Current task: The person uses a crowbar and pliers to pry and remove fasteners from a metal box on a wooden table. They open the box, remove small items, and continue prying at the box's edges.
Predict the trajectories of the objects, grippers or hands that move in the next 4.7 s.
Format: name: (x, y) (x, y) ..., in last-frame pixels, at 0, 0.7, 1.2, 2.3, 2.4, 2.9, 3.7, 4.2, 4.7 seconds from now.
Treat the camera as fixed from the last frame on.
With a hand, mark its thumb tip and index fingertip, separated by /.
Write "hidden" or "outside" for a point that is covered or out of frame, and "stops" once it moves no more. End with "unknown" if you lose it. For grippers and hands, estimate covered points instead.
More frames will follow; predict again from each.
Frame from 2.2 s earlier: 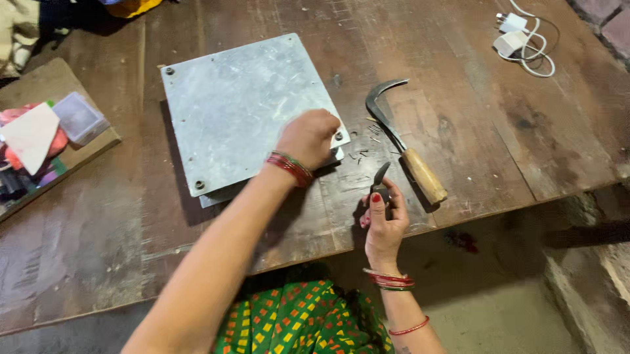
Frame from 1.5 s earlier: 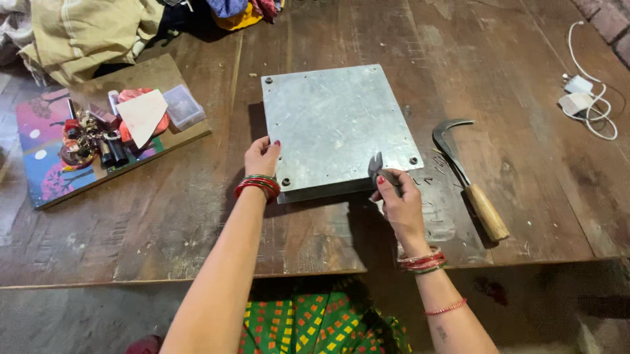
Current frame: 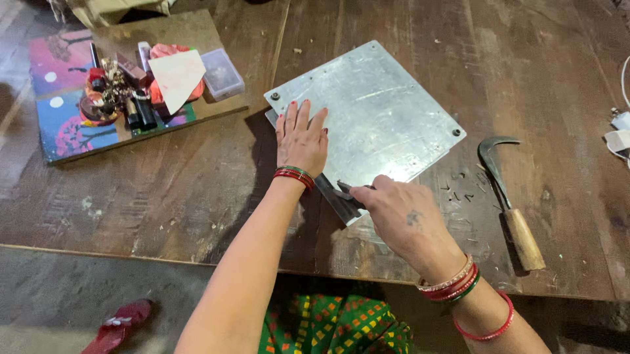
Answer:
dark metal claw hammer head: (356, 192) (347, 199) (363, 213) (428, 213) (426, 211) (412, 179) (495, 123) (419, 195) (388, 180)
left hand: (324, 133)/(324, 110) (324, 131)/(323, 109) (334, 151)/(335, 146) (447, 162)/(452, 151) (411, 137)/(418, 123) (284, 88)/(274, 63) (290, 154)/(281, 159) (357, 147)/(363, 122) (351, 147)/(364, 127)
right hand: (376, 201)/(356, 193) (358, 221)/(348, 195) (368, 226)/(370, 201) (427, 217)/(444, 205) (426, 217)/(446, 203) (408, 186)/(402, 178) (472, 121)/(473, 117) (444, 207)/(426, 188) (413, 182)/(395, 177)

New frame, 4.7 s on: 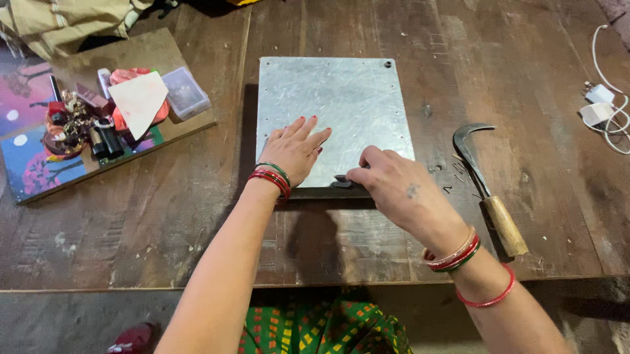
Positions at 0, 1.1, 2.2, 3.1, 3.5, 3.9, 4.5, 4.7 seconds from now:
dark metal claw hammer head: (350, 181) (339, 189) (386, 214) stops
sickle with wooden handle: (484, 190) (484, 190) (481, 184) (411, 214) (414, 212) (413, 216) (400, 214) (451, 216)
right hand: (371, 182)/(354, 179) (356, 211)/(346, 188) (473, 182)/(481, 169) (410, 224)/(395, 213) (414, 221)/(403, 222) (409, 223)/(402, 228) (399, 218)/(387, 223) (460, 203)/(439, 191)

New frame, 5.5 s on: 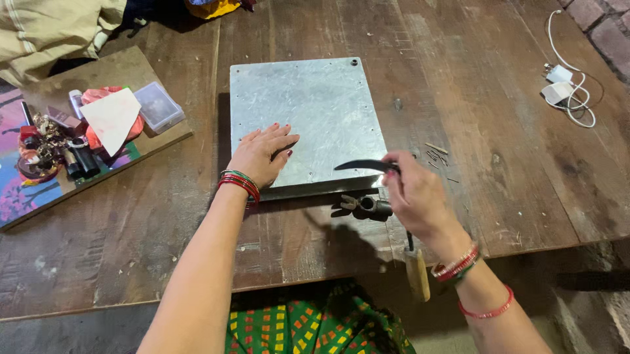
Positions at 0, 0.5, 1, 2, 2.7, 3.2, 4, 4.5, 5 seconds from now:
sickle with wooden handle: (405, 218) (395, 221) (388, 228) (347, 253) (378, 245) (371, 245) (348, 253) (341, 251) (368, 246)
right hand: (386, 169)/(383, 161) (350, 147)/(350, 149) (350, 151)/(353, 163) (354, 175)/(349, 195) (369, 164)/(366, 181) (358, 165)/(357, 188) (357, 180)/(346, 193) (356, 180)/(345, 192) (372, 163)/(365, 174)

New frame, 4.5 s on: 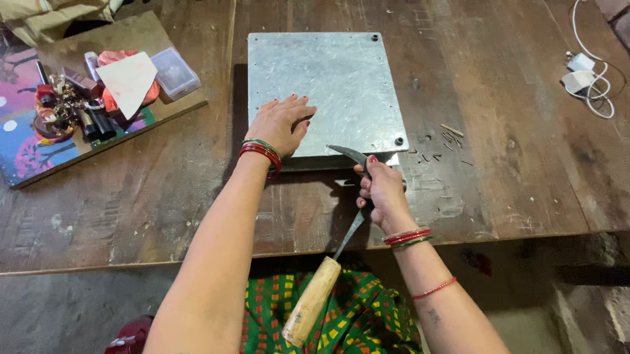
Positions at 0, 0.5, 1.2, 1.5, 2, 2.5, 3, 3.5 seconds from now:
sickle with wooden handle: (352, 228) (382, 222) (376, 223) (357, 224) (379, 217) (473, 178) (477, 160) (465, 151)
right hand: (372, 158)/(359, 169) (391, 139)/(383, 151) (375, 143)/(368, 158) (368, 154)/(359, 168) (371, 148)/(363, 161) (495, 120)/(480, 131) (491, 107)/(484, 117) (455, 117)/(456, 113)

